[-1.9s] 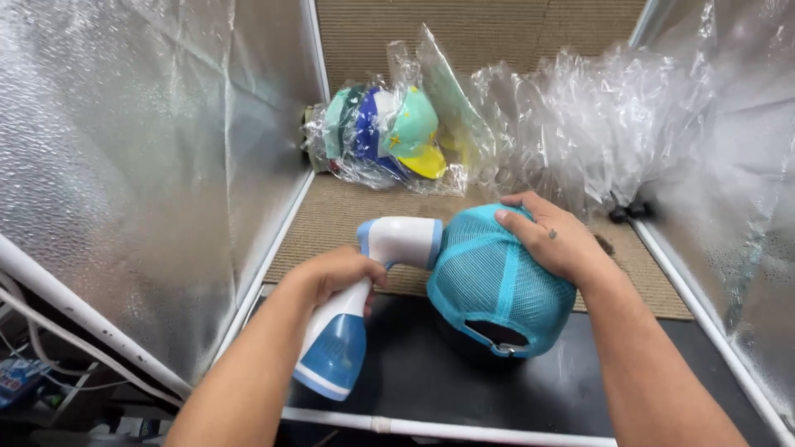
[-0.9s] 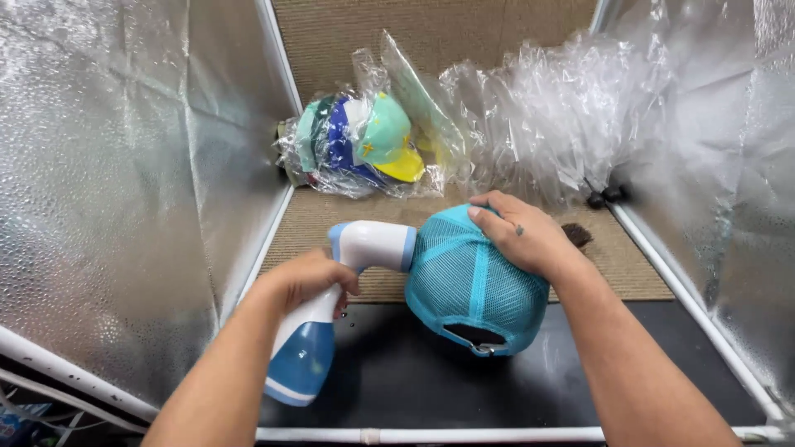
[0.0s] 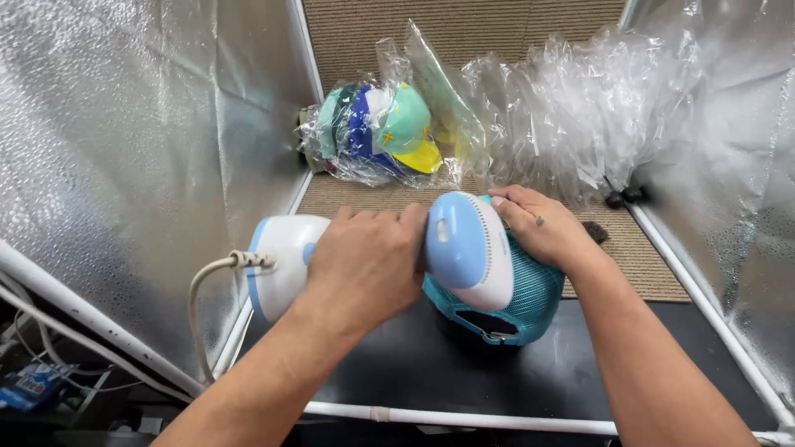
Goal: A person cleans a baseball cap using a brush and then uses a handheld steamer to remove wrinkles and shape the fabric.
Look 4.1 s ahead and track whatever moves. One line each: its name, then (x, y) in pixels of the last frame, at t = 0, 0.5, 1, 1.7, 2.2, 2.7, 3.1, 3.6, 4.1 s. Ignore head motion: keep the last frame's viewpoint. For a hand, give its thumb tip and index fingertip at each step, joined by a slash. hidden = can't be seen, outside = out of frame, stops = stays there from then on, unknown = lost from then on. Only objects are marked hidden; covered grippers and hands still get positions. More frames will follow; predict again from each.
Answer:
white and blue handheld steamer: (373, 258) (334, 303) (341, 284) (387, 230) (422, 243) (317, 246) (357, 263) (370, 258) (395, 252)
turquoise mesh baseball cap: (494, 276) (493, 271) (494, 269) (492, 277) (499, 276) (491, 270) (482, 274) (471, 252) (488, 264)
left hand: (409, 262)/(406, 236) (373, 306)/(347, 277) (373, 290)/(353, 271) (423, 227)/(425, 208) (468, 239)/(475, 234) (349, 240)/(317, 218) (386, 251)/(378, 229) (397, 245)/(381, 225) (420, 234)/(405, 210)
right hand: (496, 199)/(485, 193) (495, 202)/(489, 195) (499, 196)/(491, 192) (500, 194)/(485, 193) (510, 201)/(490, 199) (529, 253)/(509, 195) (499, 243)/(521, 206) (476, 212)/(510, 191) (499, 206)/(531, 200)

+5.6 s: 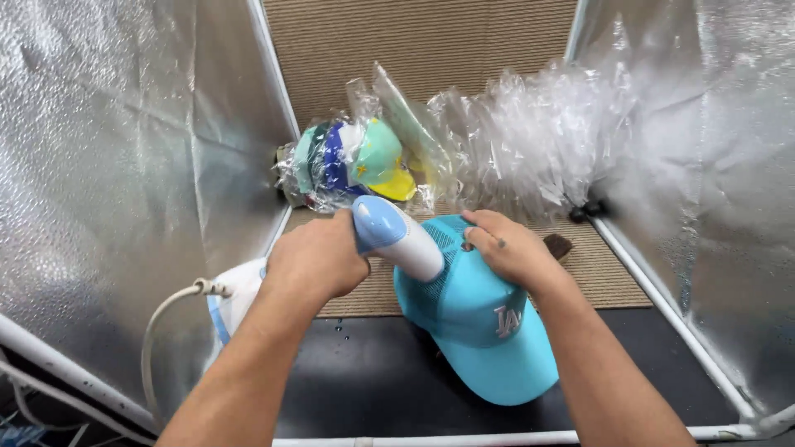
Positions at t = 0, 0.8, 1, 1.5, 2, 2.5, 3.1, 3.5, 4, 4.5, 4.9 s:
white and blue handheld steamer: (323, 264) (349, 224) (323, 239) (337, 239) (332, 238) (345, 240) (339, 321) (330, 338) (326, 329) (315, 325) (331, 323)
left hand: (361, 256)/(340, 232) (376, 217)/(366, 212) (346, 239)/(339, 229) (362, 232)/(354, 224) (359, 234)/(349, 230) (370, 233)/(365, 226) (370, 312)/(358, 304) (362, 325)/(353, 322) (358, 316)/(335, 291) (336, 326)/(337, 298) (347, 345)/(354, 316)

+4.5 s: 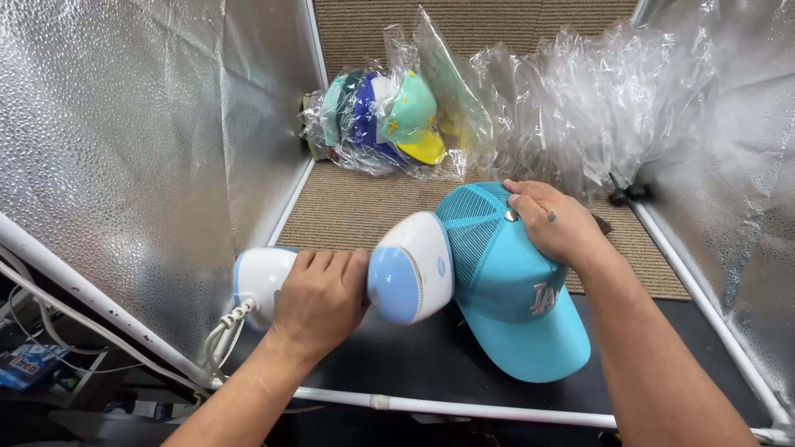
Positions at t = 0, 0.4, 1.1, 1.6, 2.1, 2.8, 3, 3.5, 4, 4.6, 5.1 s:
white and blue handheld steamer: (338, 281) (353, 281) (350, 250) (360, 257) (357, 256) (355, 242) (356, 212) (388, 185) (340, 236) (391, 187) (344, 273)
left hand: (359, 284)/(362, 255) (367, 304)/(377, 276) (357, 274)/(370, 244) (371, 284)/(380, 260) (369, 281)/(376, 255) (393, 255)/(384, 211) (404, 213)/(384, 174) (431, 183)/(411, 168) (388, 229)/(367, 201) (429, 179)/(419, 167) (378, 270)/(367, 243)
right hand: (516, 196)/(507, 191) (515, 196)/(506, 193) (513, 196)/(509, 218) (513, 195)/(509, 220) (512, 195)/(509, 218) (513, 195)/(504, 197) (515, 198)/(505, 198) (516, 195)/(504, 189) stops

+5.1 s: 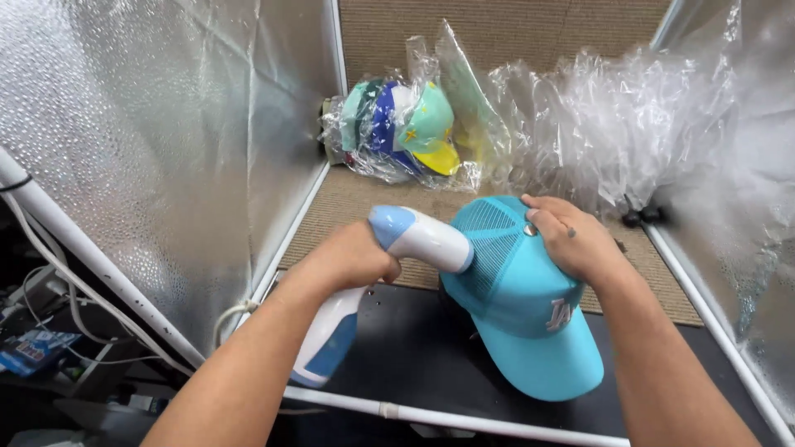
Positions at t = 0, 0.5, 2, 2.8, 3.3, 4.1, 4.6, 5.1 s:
white and blue handheld steamer: (360, 279) (374, 263) (366, 280) (415, 251) (409, 273) (381, 258) (455, 232) (383, 231)
turquoise mesh baseball cap: (519, 294) (518, 292) (520, 293) (519, 291) (513, 269) (518, 269) (523, 274) (512, 270)
left hand: (396, 278)/(384, 251) (402, 263)/(396, 259) (402, 283)/(386, 260) (443, 235)/(436, 218) (436, 259)/(432, 238) (424, 266)/(401, 224) (510, 239)/(507, 229) (437, 225)/(426, 210)
right hand: (533, 210)/(523, 202) (535, 210)/(523, 204) (535, 210)/(524, 205) (541, 261)/(563, 228) (540, 220)/(549, 194) (526, 195)/(514, 187) (520, 196)/(504, 195) (524, 198)/(511, 190)

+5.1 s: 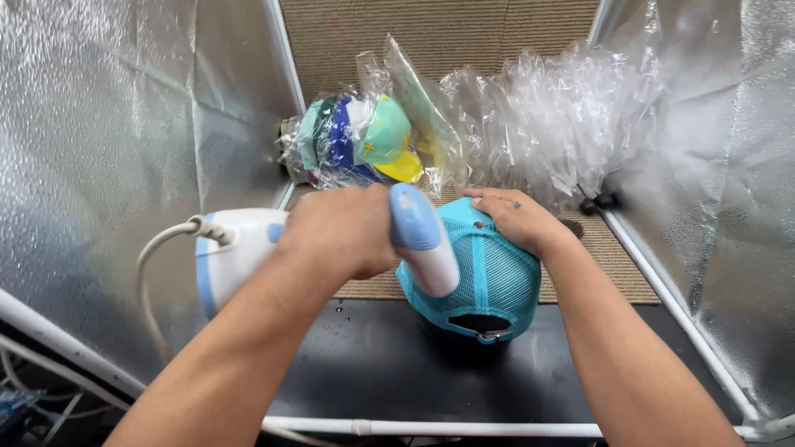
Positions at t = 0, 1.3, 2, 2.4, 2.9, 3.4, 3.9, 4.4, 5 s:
white and blue handheld steamer: (329, 248) (339, 319) (329, 319) (328, 255) (397, 247) (328, 303) (335, 303) (336, 308) (362, 268)
left hand: (380, 237)/(372, 223) (369, 307)/(365, 300) (360, 312)/(360, 307) (368, 259)/(362, 228) (435, 245)/(437, 227) (343, 306)/(340, 276) (353, 305)/(345, 290) (347, 305)/(349, 307) (408, 268)/(406, 240)

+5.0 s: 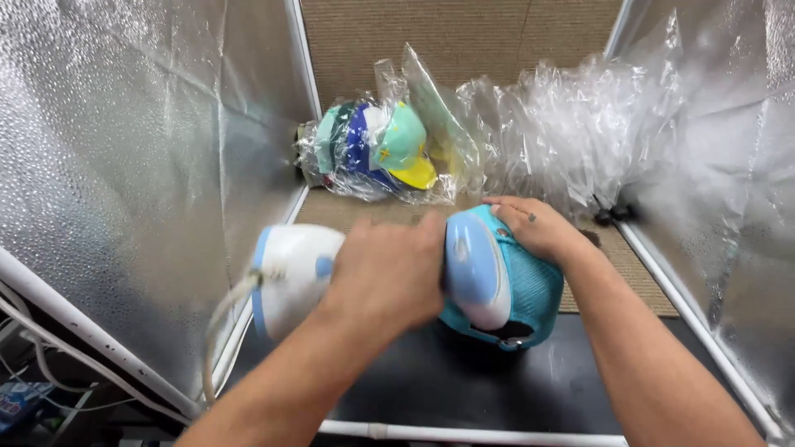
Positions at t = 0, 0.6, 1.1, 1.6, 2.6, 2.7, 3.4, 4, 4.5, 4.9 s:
white and blue handheld steamer: (383, 273) (352, 254) (335, 291) (420, 257) (329, 215) (333, 203) (296, 213) stops
wooden brush with dark bristles: (586, 240) (586, 240) (586, 240) (586, 240) (586, 240) (586, 240) (586, 240) (563, 263) (616, 222) (549, 218)
left hand: (428, 274)/(427, 246) (391, 258)/(383, 239) (363, 300)/(363, 286) (481, 261)/(470, 241) (359, 214)/(335, 178) (355, 203)/(328, 175) (320, 206)/(276, 204) (498, 331)/(444, 284) (495, 332)/(430, 289) (495, 331)/(427, 291)
right hand: (496, 206)/(484, 200) (495, 207)/(482, 204) (495, 207)/(483, 204) (494, 207)/(481, 204) (493, 210)/(482, 201) (492, 210)/(479, 201) (546, 251)/(568, 223) (566, 293)/(574, 290) (600, 234)/(590, 229) (591, 217)/(570, 202)

